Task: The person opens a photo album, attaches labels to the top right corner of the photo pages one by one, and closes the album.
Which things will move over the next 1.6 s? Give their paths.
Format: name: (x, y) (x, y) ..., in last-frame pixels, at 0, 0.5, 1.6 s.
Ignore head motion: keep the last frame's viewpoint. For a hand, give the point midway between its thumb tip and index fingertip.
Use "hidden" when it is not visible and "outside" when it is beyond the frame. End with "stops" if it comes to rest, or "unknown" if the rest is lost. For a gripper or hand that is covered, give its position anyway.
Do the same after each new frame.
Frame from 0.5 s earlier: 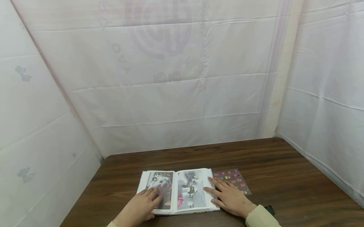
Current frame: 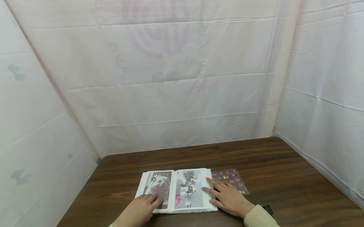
left hand: (152, 208) (156, 209) (200, 192)

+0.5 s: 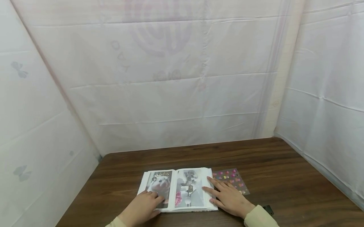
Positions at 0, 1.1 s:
left hand: (156, 207) (200, 191)

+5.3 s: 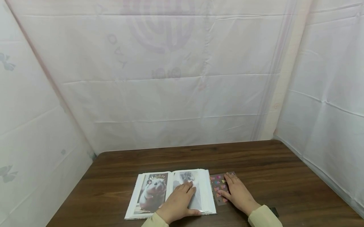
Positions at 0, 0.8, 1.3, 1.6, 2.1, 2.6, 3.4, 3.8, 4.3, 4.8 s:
left hand: (194, 202) (195, 201) (195, 201) (194, 201) (194, 202) (194, 202) (200, 185) (204, 180) (206, 179) (202, 178)

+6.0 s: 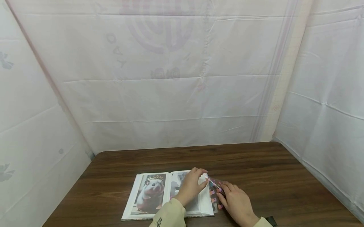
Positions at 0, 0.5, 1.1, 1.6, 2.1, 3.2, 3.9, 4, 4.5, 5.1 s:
clear sheet of colorful stickers: (220, 192) (219, 195) (218, 197) (217, 197) (217, 199) (216, 201) (217, 202) (217, 202) (228, 202) (230, 203)
left hand: (203, 179) (205, 185) (205, 188) (206, 188) (207, 189) (207, 189) (207, 187) (207, 186) (207, 186) (210, 198)
right hand: (216, 192) (214, 195) (214, 197) (212, 192) (208, 190) (207, 190) (207, 188) (208, 189) (211, 190) (211, 191)

